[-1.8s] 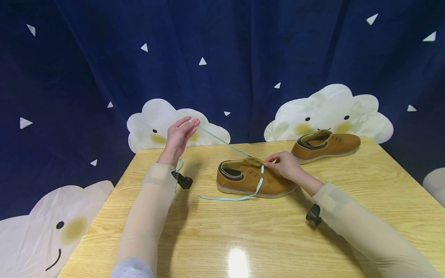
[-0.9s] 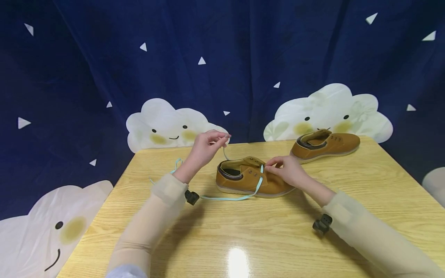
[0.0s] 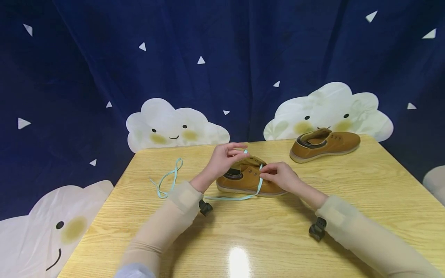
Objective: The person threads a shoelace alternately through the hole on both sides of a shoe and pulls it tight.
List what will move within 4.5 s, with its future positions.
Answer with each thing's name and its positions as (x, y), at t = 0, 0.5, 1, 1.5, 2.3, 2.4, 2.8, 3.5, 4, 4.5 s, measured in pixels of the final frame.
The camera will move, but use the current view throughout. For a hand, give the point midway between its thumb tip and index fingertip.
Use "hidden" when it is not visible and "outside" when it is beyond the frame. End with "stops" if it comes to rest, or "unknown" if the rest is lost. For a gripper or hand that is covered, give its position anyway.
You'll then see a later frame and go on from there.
left hand: (249, 151) (251, 157) (253, 160) (255, 165) (256, 170) (256, 170) (258, 173) (260, 172) stops

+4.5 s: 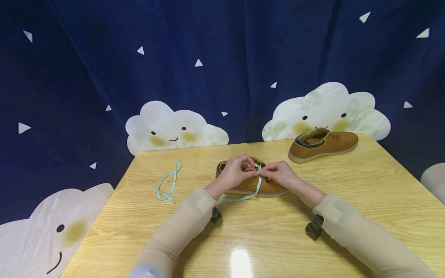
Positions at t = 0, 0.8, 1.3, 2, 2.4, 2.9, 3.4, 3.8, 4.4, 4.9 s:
light blue shoelace: (260, 180) (258, 173) stops
left hand: (258, 170) (251, 168) (252, 170) (240, 167) (228, 161) (218, 161) (197, 161) (186, 164) (177, 175) (183, 181)

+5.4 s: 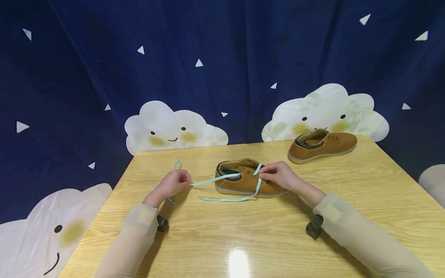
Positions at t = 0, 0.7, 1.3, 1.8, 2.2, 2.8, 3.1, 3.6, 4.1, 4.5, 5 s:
left hand: (191, 183) (225, 160) (246, 160) stops
right hand: (261, 175) (261, 175) (261, 175) (266, 175) (263, 184) (261, 187) (259, 186) (256, 183) (267, 156) (282, 133) (293, 119)

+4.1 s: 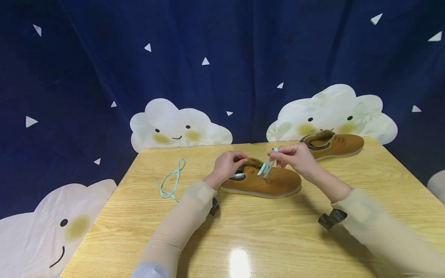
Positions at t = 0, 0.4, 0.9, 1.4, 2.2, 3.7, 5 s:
right hand: (272, 156) (288, 133) (299, 119) (280, 140) (269, 155) (260, 159) (261, 158)

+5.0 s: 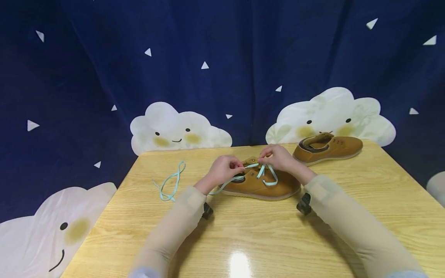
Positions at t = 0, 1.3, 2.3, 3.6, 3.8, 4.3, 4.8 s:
light blue shoelace: (261, 171) (261, 172) (262, 172) (243, 172) (244, 170) (248, 170) (249, 169)
left hand: (246, 169) (207, 185) (209, 152) (228, 154) (233, 158) (242, 164) (248, 171)
right hand: (261, 160) (261, 162) (261, 162) (257, 172) stops

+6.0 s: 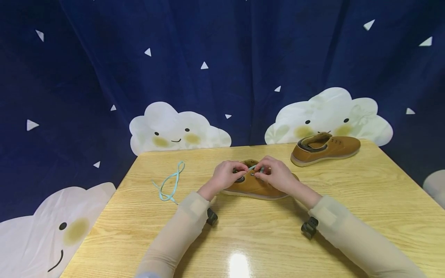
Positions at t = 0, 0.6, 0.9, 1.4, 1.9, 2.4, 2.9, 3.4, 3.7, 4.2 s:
light blue shoelace: (252, 168) (252, 168) (253, 169) (255, 175) (261, 176) stops
right hand: (256, 174) (256, 176) (256, 176) (264, 179) (277, 184) (294, 189) (305, 192) (308, 191) (303, 192) (290, 178)

